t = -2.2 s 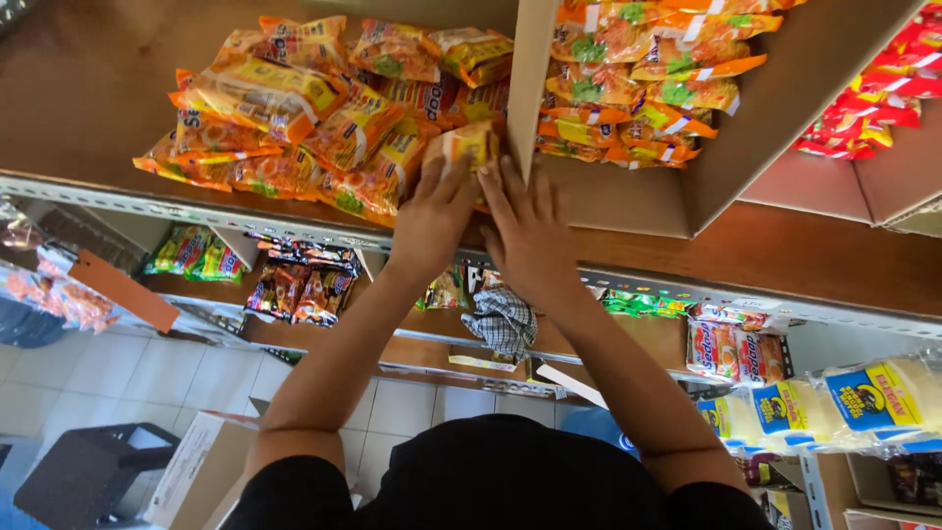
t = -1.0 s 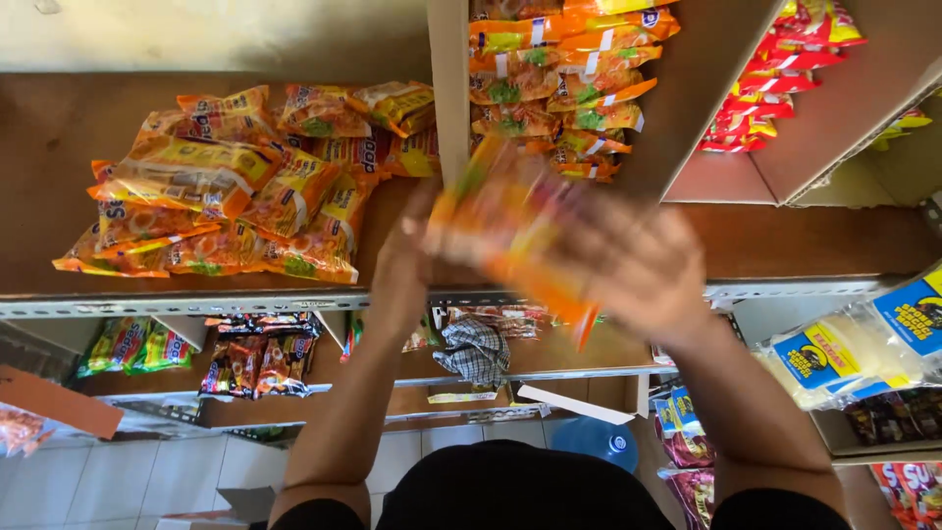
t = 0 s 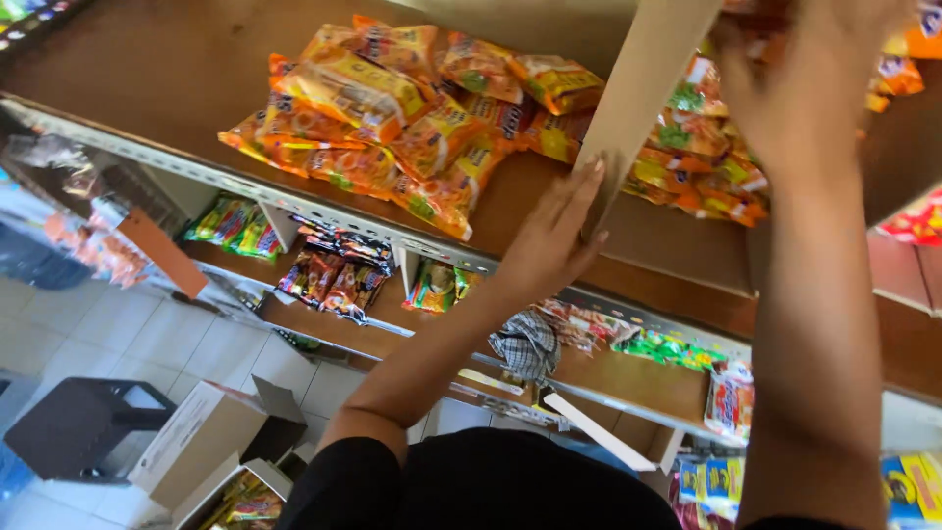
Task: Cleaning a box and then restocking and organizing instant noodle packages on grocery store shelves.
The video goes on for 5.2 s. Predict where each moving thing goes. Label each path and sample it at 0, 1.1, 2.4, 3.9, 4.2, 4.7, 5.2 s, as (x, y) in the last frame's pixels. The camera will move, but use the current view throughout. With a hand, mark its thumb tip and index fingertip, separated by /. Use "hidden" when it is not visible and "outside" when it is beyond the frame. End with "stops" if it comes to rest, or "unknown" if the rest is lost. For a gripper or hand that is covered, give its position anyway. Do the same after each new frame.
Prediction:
orange noodle packet: (356, 94) (483, 122) hidden hidden hidden hidden hidden
orange noodle packet: (434, 140) (434, 140) (434, 140) (574, 331) (735, 304) (875, 15) hidden
left hand: (590, 222)/(584, 152) (449, 158)/(439, 153) (605, 235)/(600, 166) (527, 360)/(555, 237) (625, 331)/(627, 217) (583, 239)/(611, 177) (560, 243)/(592, 194)
right hand: (728, 70)/(746, 24) (644, 318)/(716, 273) (859, 48)/(874, 48) (633, 363)/(657, 336) (756, 344)/(797, 336) outside (704, 42)/(722, 32)

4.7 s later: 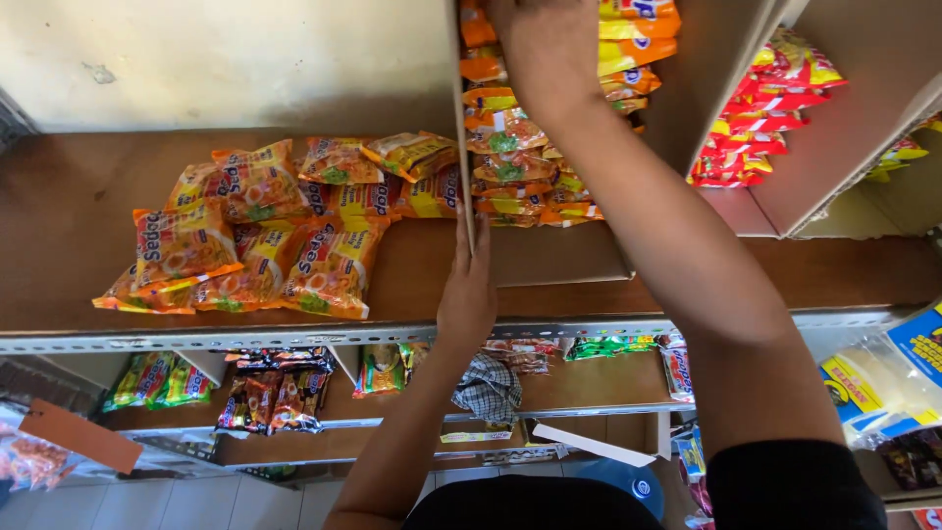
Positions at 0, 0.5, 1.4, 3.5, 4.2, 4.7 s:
orange noodle packet: (333, 266) (333, 266) (366, 297) hidden hidden hidden
orange noodle packet: (411, 153) (411, 153) (411, 153) (411, 153) (408, 140) (303, 119)
left hand: (484, 271)/(481, 213) (465, 282)/(468, 234) (378, 345)/(366, 307) (481, 262)/(448, 188) (390, 168)/(404, 133) (268, 155)/(281, 154)
right hand: (509, 22)/(499, 6) (499, 89)/(510, 76) (539, 307)/(540, 286) unknown

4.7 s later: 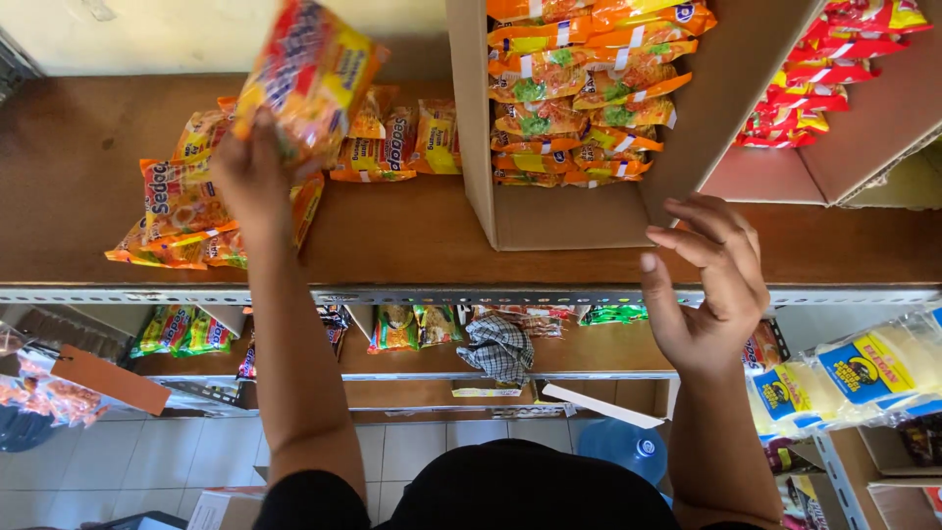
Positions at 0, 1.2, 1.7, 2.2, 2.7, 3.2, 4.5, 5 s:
open cardboard box: (596, 125) (596, 125) (596, 125) (596, 125) (594, 118) (610, 124) (619, 138) (624, 136)
orange noodle packet: (306, 81) outside outside outside hidden hidden hidden hidden
orange noodle packet: (437, 138) (437, 138) (437, 138) (437, 138) (437, 138) (437, 138) (472, 157) (431, 112)
left hand: (275, 119)/(289, 117) (514, 221)/(483, 160) (517, 222)/(495, 158) (514, 224)/(492, 158) (505, 213)/(476, 156) (516, 181)/(491, 121) (490, 201)/(486, 149) (424, 150)/(415, 134)
right hand: (645, 248)/(654, 234) (611, 75)/(595, 23) outside (523, 8)/outside (694, 199)/(740, 173) (689, 171)/(703, 185) (703, 175)/(712, 193) (707, 178)/(715, 196)

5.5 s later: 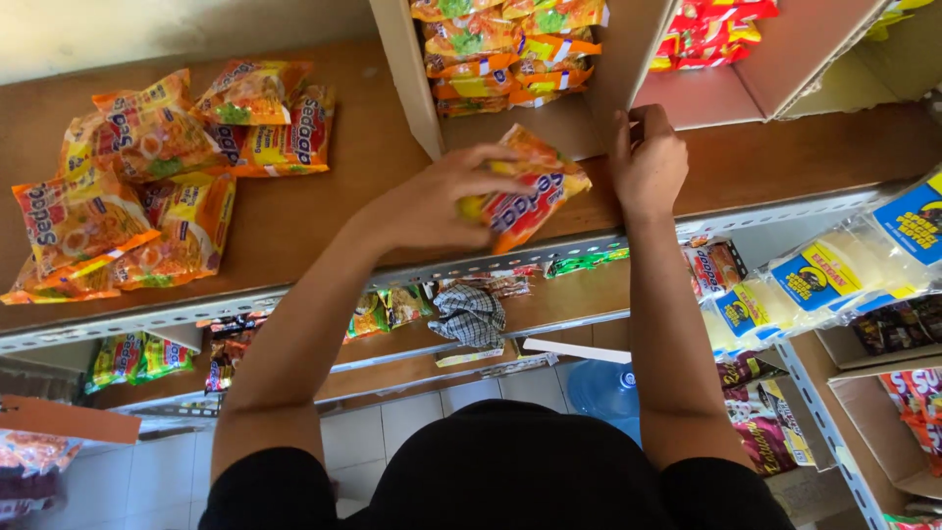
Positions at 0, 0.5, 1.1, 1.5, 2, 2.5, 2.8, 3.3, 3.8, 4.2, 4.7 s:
orange noodle packet: (527, 187) (539, 137) (507, 176) (472, 158) (462, 161) (472, 145) (472, 145) (472, 145) (497, 149) stops
orange noodle packet: (253, 91) (253, 91) (253, 91) (253, 91) (253, 91) (253, 91) (246, 114) (470, 230) (601, 155) (572, 131) (570, 138)
left hand: (482, 237)/(523, 181) (491, 175)/(515, 161) (445, 174)/(407, 113) (444, 174)/(407, 111) (399, 157)/(371, 94) (310, 110)/(218, 47) (301, 144)/(178, 85) (439, 298)/(374, 201) (512, 215)/(510, 165) (493, 201)/(502, 158) (433, 191)/(423, 159)
right hand: (621, 112)/(630, 123) (604, 132)/(619, 133) (530, 212)/(513, 158) (489, 201)/(467, 146) (467, 200)/(464, 127) (518, 132)/(527, 98) (516, 134)/(527, 101) (581, 228)/(562, 128) (591, 190)/(630, 139) (547, 187)/(599, 119) (559, 190)/(594, 138)

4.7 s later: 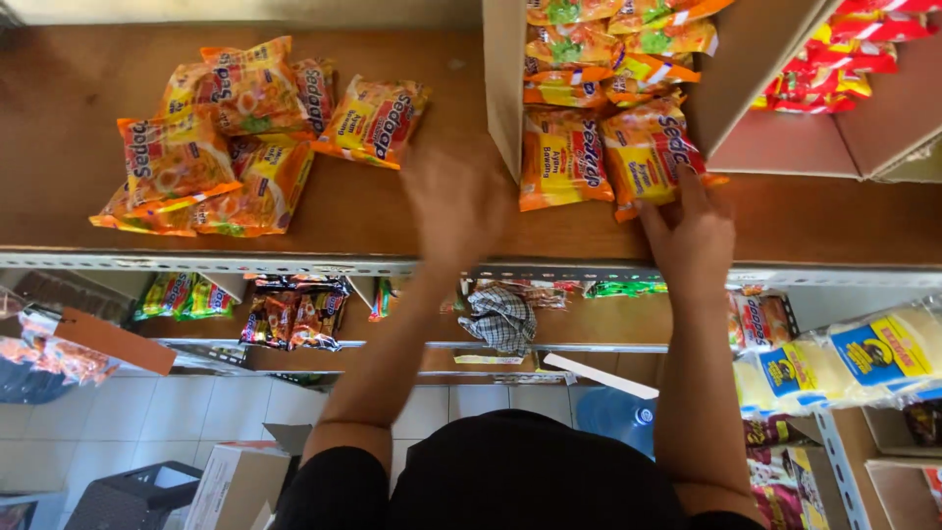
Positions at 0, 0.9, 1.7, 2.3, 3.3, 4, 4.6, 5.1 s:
orange noodle packet: (653, 155) (654, 128) (675, 154) hidden hidden hidden hidden hidden
orange noodle packet: (374, 121) (394, 109) (564, 283) (703, 131) (678, 133) stops
orange noodle packet: (177, 160) (177, 160) (177, 160) (177, 160) (373, 180) (638, 147) (596, 141) (564, 148)
orange noodle packet: (255, 87) (255, 87) (255, 87) (255, 87) (255, 87) (255, 87) (255, 87) (248, 67)
left hand: (500, 185)/(498, 151) (411, 150)/(369, 71) (506, 338)/(518, 291) (500, 273)/(482, 211) (374, 244)/(292, 172) (545, 203)/(517, 144) (548, 208)/(524, 159) (333, 73)/(230, 6)
right hand: (629, 205)/(678, 158) (603, 139)/(616, 101) (587, 298)/(596, 202) (679, 168)/(744, 131) (643, 233)/(713, 198) (636, 173)/(667, 120) (558, 195)/(568, 142) (642, 225)/(678, 183)

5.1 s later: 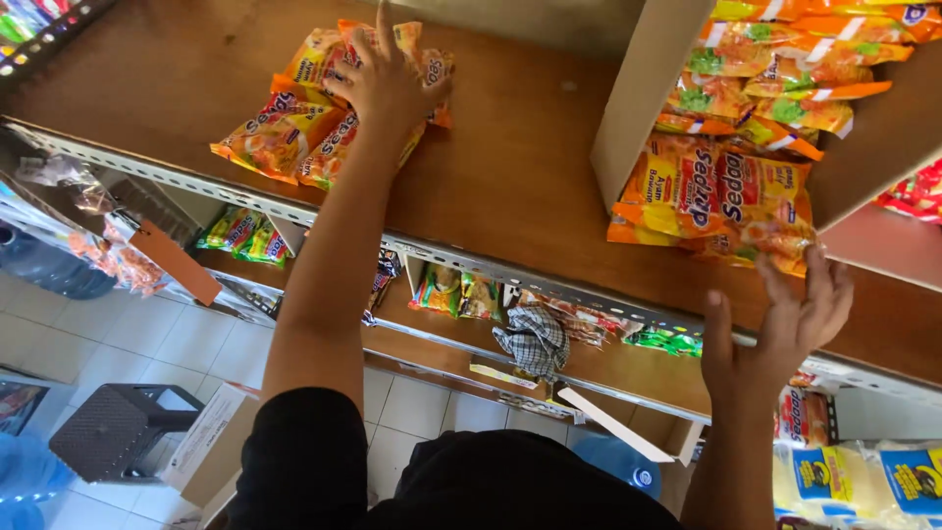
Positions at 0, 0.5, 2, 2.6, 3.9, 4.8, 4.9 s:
orange noodle packet: (380, 56) (532, 140) (779, 196) stops
orange noodle packet: (336, 155) (336, 155) (336, 155) (384, 163) (700, 175) (683, 171) (683, 171)
left hand: (445, 78)/(377, 0) (512, 192)/(457, 100) (609, 263)/(598, 187) (389, 202)/(362, 154) (537, 216)/(532, 175) (463, 133)/(447, 76) (461, 130)/(450, 75)
right hand: (713, 290)/(762, 260) (716, 308)/(767, 290) (706, 263)/(793, 195) (774, 325)/(807, 295) (679, 206)/(680, 164) (712, 289)/(759, 250) (726, 294)/(769, 258)

